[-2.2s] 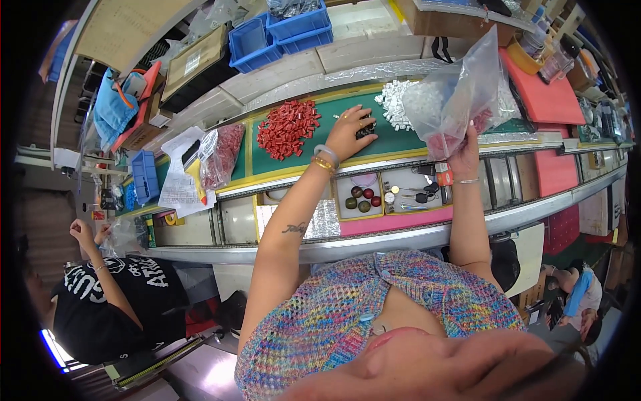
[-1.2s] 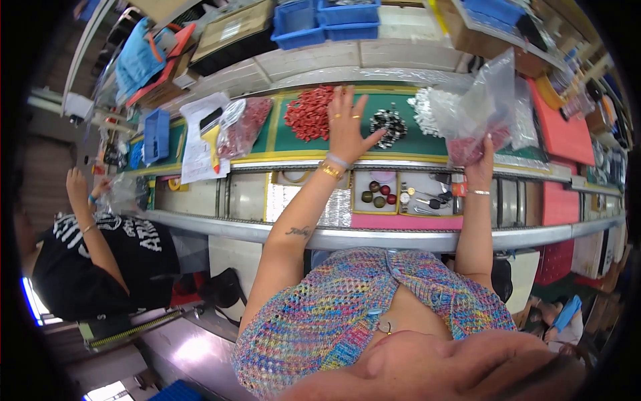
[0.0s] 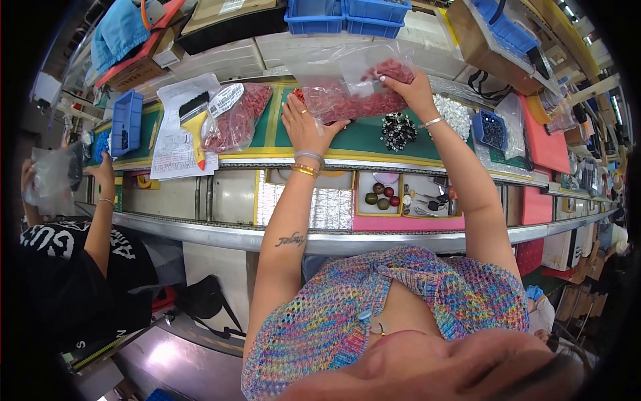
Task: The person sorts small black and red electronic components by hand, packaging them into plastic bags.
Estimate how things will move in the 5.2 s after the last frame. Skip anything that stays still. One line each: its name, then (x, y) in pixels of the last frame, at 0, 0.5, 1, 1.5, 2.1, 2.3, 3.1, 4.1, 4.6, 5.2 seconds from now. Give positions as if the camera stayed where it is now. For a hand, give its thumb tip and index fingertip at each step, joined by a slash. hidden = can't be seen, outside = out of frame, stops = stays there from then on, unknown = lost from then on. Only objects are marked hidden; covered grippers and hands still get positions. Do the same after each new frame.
clear plastic bag with white label: (351, 82) (340, 75) (330, 72) (326, 67) (339, 66) (344, 62) (404, 56) (430, 90) (427, 96) (417, 73)
left hand: (348, 123)/(291, 96) (348, 122)/(290, 96) (351, 125)/(294, 95) (354, 122)/(295, 95) (353, 124)/(298, 93) (354, 125)/(300, 91) (353, 115)/(322, 83) (379, 103)/(380, 92) (386, 116)/(387, 98) (357, 108)/(359, 98)
right hand: (384, 80)/(391, 69) (377, 53)/(378, 56) (354, 42)/(363, 41) (332, 36)/(343, 33) (342, 36)/(357, 31) (349, 33)/(363, 30) (448, 40)/(443, 41) (479, 92)/(465, 97) (477, 99)/(464, 104) (468, 62)/(461, 68)

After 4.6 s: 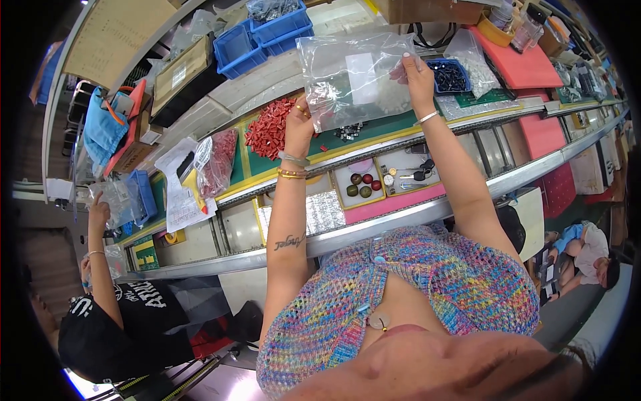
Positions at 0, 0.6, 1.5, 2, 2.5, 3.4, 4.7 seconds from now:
clear plastic bag with white label: (357, 78) (330, 64) (419, 56) (469, 97) (511, 126) (506, 310) hidden
left hand: (327, 113)/(324, 97) (305, 117)/(304, 108) (332, 124)/(334, 107) (327, 111)/(326, 100) (321, 107)/(320, 96) (353, 113)/(350, 92) (367, 132)/(331, 97)
right hand: (406, 55)/(399, 67) (368, 28)/(370, 36) (473, 49)/(466, 54) (518, 110)/(507, 113) (551, 149)/(544, 147) (500, 316)/(498, 316) (347, 114)/(340, 101)

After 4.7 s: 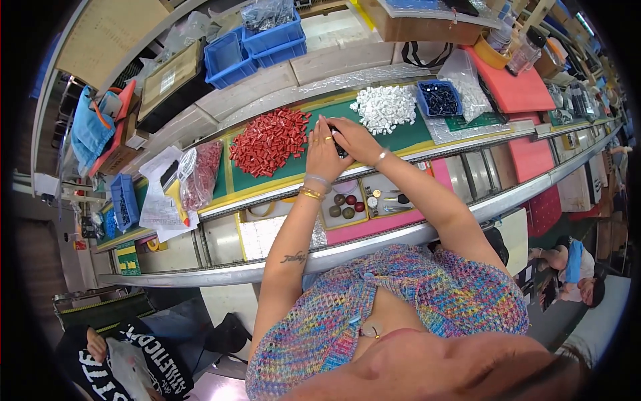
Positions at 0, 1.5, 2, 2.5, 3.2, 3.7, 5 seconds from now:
pile of small black components: (340, 143) (353, 141) (349, 141) (344, 145) (347, 145) stops
left hand: (356, 154)/(323, 117) (364, 151)/(357, 131) (365, 154)/(336, 116) (361, 155)/(330, 120) (362, 155)/(332, 121) (357, 149)/(327, 115) (359, 151)/(335, 117)
right hand: (337, 135)/(331, 122) (374, 128)/(393, 90) (366, 138)/(360, 122) (349, 144)/(341, 126) (353, 144)/(344, 129) (345, 132)/(338, 116) (394, 100)/(400, 92)

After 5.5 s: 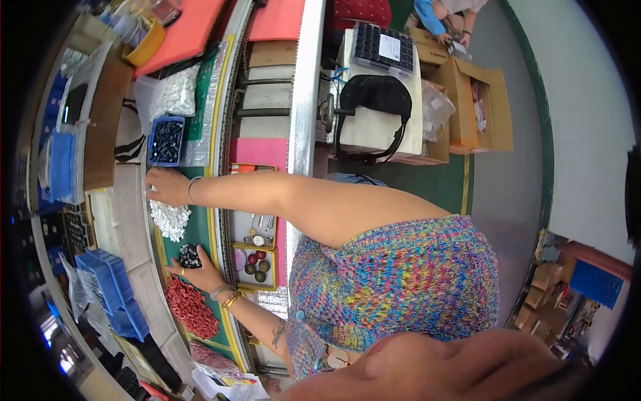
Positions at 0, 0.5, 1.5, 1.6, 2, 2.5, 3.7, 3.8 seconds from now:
left hand: (198, 248)/(165, 266) (182, 256)/(160, 271) (169, 280)/(161, 286) (168, 277)/(159, 283) (165, 290)/(159, 287) (171, 294)/(166, 283) (185, 299)/(175, 295) (185, 292)/(175, 289)
right hand: (148, 197)/(149, 188) (146, 213)/(141, 201) (271, 270)/(259, 272) (270, 266)/(260, 270) (271, 269)/(263, 272) (276, 265)/(271, 268) (380, 120)/(378, 100) (381, 116)/(384, 94)

